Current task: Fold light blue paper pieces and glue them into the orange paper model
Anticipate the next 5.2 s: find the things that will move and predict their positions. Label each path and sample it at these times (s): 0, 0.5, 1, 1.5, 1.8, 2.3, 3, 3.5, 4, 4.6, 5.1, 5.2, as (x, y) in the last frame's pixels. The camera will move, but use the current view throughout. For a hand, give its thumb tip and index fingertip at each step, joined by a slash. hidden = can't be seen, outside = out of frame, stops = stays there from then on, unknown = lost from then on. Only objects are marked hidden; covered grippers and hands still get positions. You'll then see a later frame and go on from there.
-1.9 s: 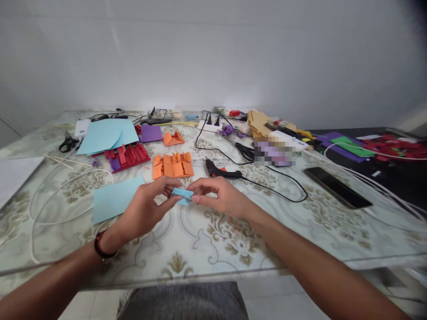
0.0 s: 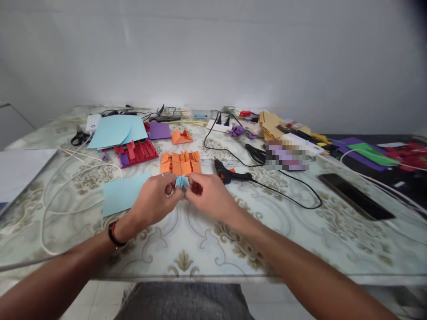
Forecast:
small folded light blue paper piece: (182, 183) (183, 182) (185, 183) (185, 185) (187, 188) (189, 190) (187, 183) (186, 184) (184, 184) (184, 186) (184, 191) (184, 191)
left hand: (177, 188)/(168, 193) (169, 184)/(161, 187) (178, 185)/(168, 192) (184, 185)/(174, 195) (188, 187)/(184, 199) (186, 187)/(180, 201) (181, 181)/(171, 191) (182, 184)/(175, 189) (173, 186)/(164, 191) (177, 188)/(178, 181) (176, 187)/(182, 183) (176, 187)/(182, 183)
right hand: (185, 189)/(195, 193) (195, 186)/(203, 189) (193, 184)/(201, 190) (187, 186)/(195, 194) (187, 192)/(189, 196) (191, 191)/(194, 198) (191, 183)/(203, 192) (191, 187)/(205, 193) (193, 188)/(204, 193) (191, 190)/(200, 194) (189, 193)/(183, 181) (189, 192)/(184, 181)

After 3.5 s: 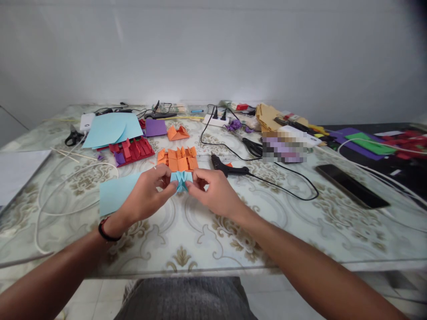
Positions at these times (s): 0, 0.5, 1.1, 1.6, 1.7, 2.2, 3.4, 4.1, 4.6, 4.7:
left hand: (177, 181)/(170, 186) (168, 184)/(159, 188) (173, 185)/(174, 178) (172, 185)/(178, 180) (172, 184)/(177, 180) (171, 182)/(174, 178) (180, 177)/(174, 181) (181, 179)/(176, 181) (181, 180)/(173, 175) (180, 179)/(173, 177)
right hand: (186, 184)/(201, 190) (189, 184)/(199, 189) (187, 186)/(196, 190) (185, 189)/(179, 178) (185, 189)/(180, 178) (185, 185)/(190, 188) (182, 179)/(187, 178) (183, 179)/(188, 181) stops

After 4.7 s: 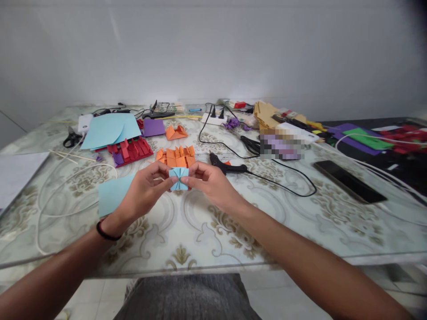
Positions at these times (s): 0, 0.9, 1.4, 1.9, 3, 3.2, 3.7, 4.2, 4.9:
small folded light blue paper piece: (179, 179) (179, 179) (178, 180) (179, 183) (177, 190) (177, 192) (179, 187) (182, 198) (186, 186)
left hand: (178, 178)/(171, 176) (168, 183)/(164, 184) (167, 183)/(170, 172) (169, 185)/(174, 178) (174, 181)/(177, 184) (175, 183)/(179, 186) (174, 178)/(176, 183) (179, 186)/(182, 190) (179, 179)/(183, 176)
right hand: (179, 179)/(188, 179) (188, 181)/(195, 183) (189, 183)/(197, 184) (188, 187)/(195, 188) (184, 185)/(184, 179) (184, 184)/(183, 182) (184, 177)/(184, 168) (185, 186)/(183, 184) (189, 177)/(187, 178)

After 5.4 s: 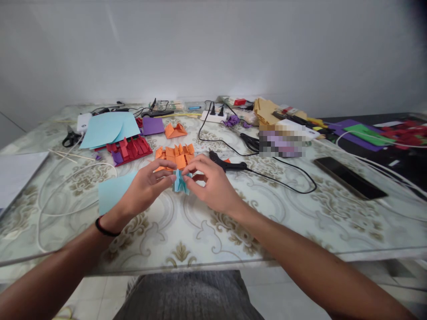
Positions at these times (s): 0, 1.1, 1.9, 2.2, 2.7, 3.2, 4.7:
small folded light blue paper piece: (181, 181) (178, 179) (179, 180) (178, 178) (177, 179) (179, 176) (220, 160)
left hand: (179, 177)/(176, 169) (182, 176)/(175, 177) (183, 178)/(183, 184) (185, 182)/(179, 174) (184, 182)/(177, 170) (182, 176)/(177, 186) (187, 170)/(188, 155)
right hand: (184, 178)/(182, 177) (177, 182)/(181, 171) (179, 176)/(188, 182) (179, 176)/(188, 181) (179, 176)/(184, 180) (181, 175)/(192, 181) (219, 158)/(214, 153)

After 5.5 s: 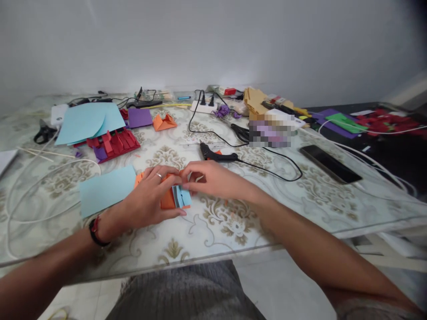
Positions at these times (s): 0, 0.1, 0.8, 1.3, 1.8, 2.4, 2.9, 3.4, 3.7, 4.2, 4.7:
small folded light blue paper piece: (181, 196) (180, 195) (170, 172) (145, 161) (142, 167) stops
black hot glue gun: (213, 155) (213, 155) (216, 154) (219, 158) (208, 173) (193, 184) (190, 185) (191, 186) (191, 185) (194, 184) (198, 183)
left hand: (184, 211)/(182, 186) (183, 205)/(183, 190) (165, 171)/(165, 167) (148, 165)/(147, 155) (174, 202)/(180, 186) (169, 206)/(182, 180) stops
right hand: (185, 184)/(185, 182) (204, 162)/(201, 161) (222, 162)/(216, 153) (211, 170)/(216, 168) (203, 187)/(204, 184) (190, 193)/(196, 192) (186, 195)/(191, 194) (188, 196)/(194, 194) (189, 195)/(194, 194) (193, 194)/(198, 192) (197, 192)/(203, 191)

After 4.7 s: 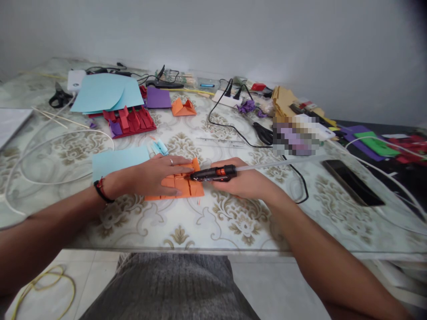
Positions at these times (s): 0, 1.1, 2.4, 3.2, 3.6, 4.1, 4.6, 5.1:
black hot glue gun: (216, 174) (219, 175) (217, 183) (209, 179) (209, 180) (211, 183) (211, 187) (218, 188)
left hand: (180, 193)/(195, 170) (179, 192)/(194, 170) (179, 187)/(194, 171) (175, 180)/(195, 172) stops
right hand: (212, 184)/(219, 184) (210, 186)/(215, 184) (210, 195)/(219, 192) (205, 188)/(213, 188) (205, 188)/(212, 188) (205, 192)/(215, 192) (206, 196)/(209, 196) (215, 196)/(221, 196)

